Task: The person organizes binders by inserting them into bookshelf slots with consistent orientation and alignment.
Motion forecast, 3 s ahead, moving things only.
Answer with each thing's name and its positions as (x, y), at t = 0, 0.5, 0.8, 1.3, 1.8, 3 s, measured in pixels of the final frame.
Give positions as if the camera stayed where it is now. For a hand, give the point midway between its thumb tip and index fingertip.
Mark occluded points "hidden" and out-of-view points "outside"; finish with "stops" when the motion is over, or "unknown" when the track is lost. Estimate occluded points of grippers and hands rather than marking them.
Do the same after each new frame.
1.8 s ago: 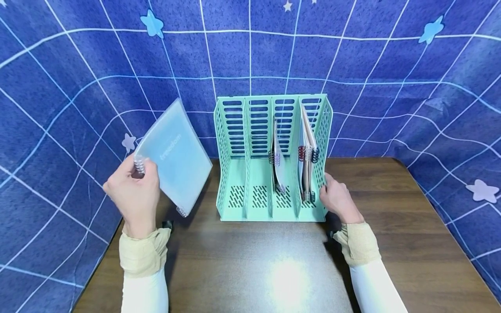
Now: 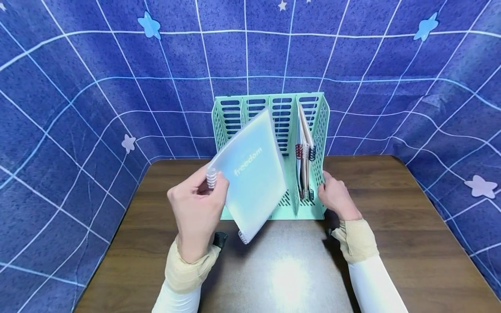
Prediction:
light blue "freedom" spiral binder: (251, 175) (271, 172) (276, 170) (280, 155) (282, 141) (280, 143)
left hand: (215, 170) (242, 163) (252, 158) (262, 149) (267, 144) (273, 148)

